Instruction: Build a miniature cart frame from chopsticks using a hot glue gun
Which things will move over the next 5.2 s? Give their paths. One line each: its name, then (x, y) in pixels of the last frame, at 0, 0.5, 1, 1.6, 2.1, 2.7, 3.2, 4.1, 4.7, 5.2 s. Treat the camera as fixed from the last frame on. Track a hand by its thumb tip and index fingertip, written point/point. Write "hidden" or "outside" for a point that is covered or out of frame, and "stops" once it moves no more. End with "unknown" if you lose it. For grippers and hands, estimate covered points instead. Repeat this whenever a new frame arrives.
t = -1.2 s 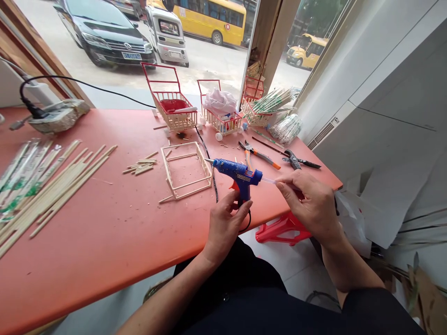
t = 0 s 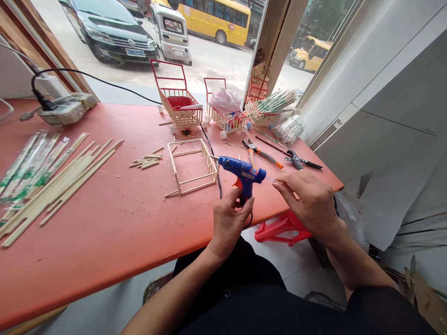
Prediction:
blue hot glue gun: (242, 172) (242, 173) (242, 174) (241, 174) (242, 174) (251, 170) (260, 164) (242, 179) (236, 182) (232, 183)
short chopstick piece: (172, 195) (172, 195) (172, 195) (172, 195) (172, 195) (172, 195) (172, 195) (185, 192) (194, 187) (190, 188)
left hand: (252, 197)/(248, 201) (251, 199)/(249, 200) (251, 199)/(247, 205) (251, 199)/(247, 203) (250, 199)/(247, 204) (261, 195)/(261, 194) (166, 192)/(171, 186) (191, 193)/(191, 196) (193, 187)/(191, 191) (191, 189)/(192, 192)
right hand: (275, 182)/(274, 185) (276, 179)/(273, 184) (273, 180)/(275, 188) (272, 181)/(272, 186) (271, 182)/(271, 185) (242, 188)/(235, 180) (252, 175)/(247, 175) (239, 189)/(233, 192) (233, 194)/(229, 196) (229, 197)/(230, 199)

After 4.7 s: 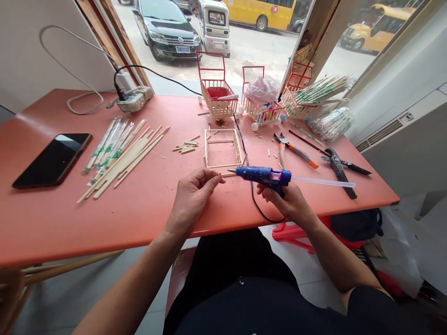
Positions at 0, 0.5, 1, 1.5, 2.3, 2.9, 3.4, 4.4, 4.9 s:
blue hot glue gun: (264, 177) (259, 178) (259, 178) (259, 179) (259, 179) (260, 180) (263, 180) (266, 188) (264, 186)
short chopstick piece: (223, 176) (220, 177) (220, 177) (219, 177) (220, 177) (219, 177) (221, 176) (214, 172) (215, 171)
left hand: (222, 176)/(220, 180) (220, 178)/(221, 181) (220, 179)/(221, 181) (221, 178)/(221, 181) (221, 178)/(224, 182) (221, 178)/(222, 183) (219, 178)/(217, 180) (220, 165)/(211, 175) (218, 169)/(212, 174)
right hand: (260, 189)/(255, 190) (256, 191)/(255, 193) (257, 193)/(259, 195) (257, 192)/(260, 195) (257, 192)/(261, 195) (256, 194)/(260, 196) (256, 194)/(259, 196) (257, 202)/(257, 204) (255, 199)/(255, 201)

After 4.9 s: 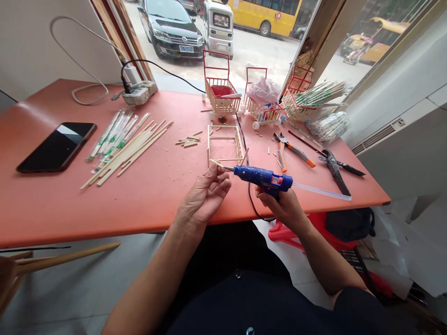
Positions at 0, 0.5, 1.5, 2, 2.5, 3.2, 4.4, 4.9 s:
blue hot glue gun: (264, 179) (263, 179) (275, 170) (298, 154) stops
chopstick cart frame: (226, 146) (226, 146) (226, 146) (226, 146) (226, 146) (225, 148) (216, 135) (217, 138)
short chopstick piece: (217, 164) (217, 164) (216, 164) (218, 169) (220, 170) (212, 170) (215, 138) (218, 144)
left hand: (220, 163)/(214, 167) (215, 165)/(215, 167) (223, 158)/(216, 168) (226, 167)/(218, 169) (224, 168)/(221, 169) (217, 169)/(211, 171) (218, 137)/(216, 136) (222, 143)/(220, 143)
right hand: (254, 192)/(255, 194) (255, 192)/(256, 194) (264, 185)/(262, 181) (294, 162)/(302, 155) (298, 160)/(303, 150) (242, 162)/(236, 155) (226, 123)/(231, 133) (224, 121)/(230, 136)

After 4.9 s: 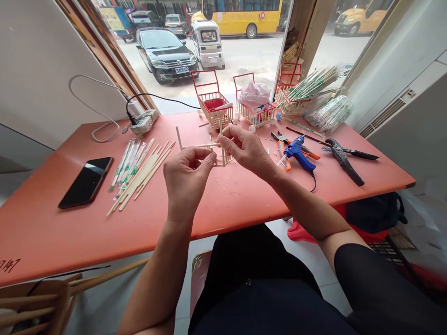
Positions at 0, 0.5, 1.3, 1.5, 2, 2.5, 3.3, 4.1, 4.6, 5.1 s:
left hand: (217, 154)/(215, 154) (218, 156)/(218, 158) (218, 157)/(219, 159) (217, 157)/(220, 159) (218, 156)/(220, 157) (218, 154)/(220, 157) (218, 155)/(222, 162) (218, 156)/(221, 161) (212, 169)/(214, 162) (218, 170)/(220, 165)

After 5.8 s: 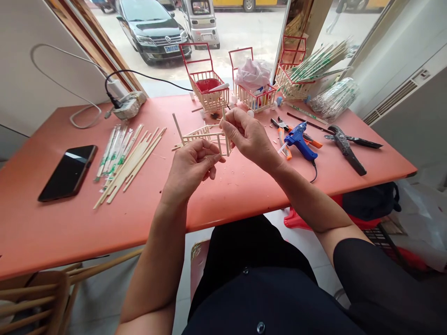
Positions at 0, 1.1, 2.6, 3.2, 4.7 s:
left hand: (222, 158)/(217, 153) (228, 155)/(222, 151) (224, 138)/(225, 151) (221, 140)/(223, 154) (187, 143)/(182, 137)
right hand: (214, 119)/(228, 132) (216, 120)/(230, 131) (218, 122)/(228, 136) (219, 126)/(227, 138) (224, 117)/(229, 134)

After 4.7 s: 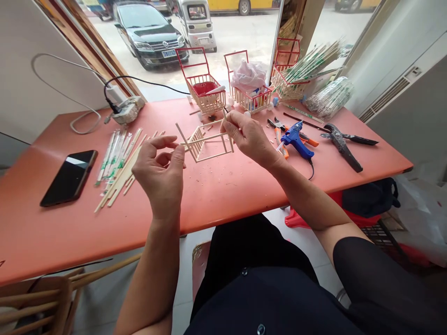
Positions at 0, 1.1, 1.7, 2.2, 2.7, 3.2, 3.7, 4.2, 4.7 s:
blue hot glue gun: (295, 140) (295, 140) (295, 140) (295, 140) (295, 140) (295, 140) (294, 136) (302, 126) (263, 160)
short chopstick piece: hidden hidden (189, 136) (168, 134) (204, 177) (218, 170) (223, 177) (219, 172) (219, 169)
left hand: (184, 145)/(179, 139) (171, 145)/(179, 142) (180, 143)/(186, 146) (168, 139)/(168, 137) (205, 170)/(201, 173) (223, 171)/(216, 169) (225, 174)/(219, 173) (225, 173)/(219, 171) (221, 171)/(216, 170)
right hand: (220, 119)/(225, 135) (239, 119)/(235, 126) (248, 112)/(241, 122) (250, 108)/(243, 118) (250, 109)/(241, 119) (252, 106)/(245, 121) (295, 147)/(304, 138) (297, 134)/(304, 128) (262, 172)/(258, 176)

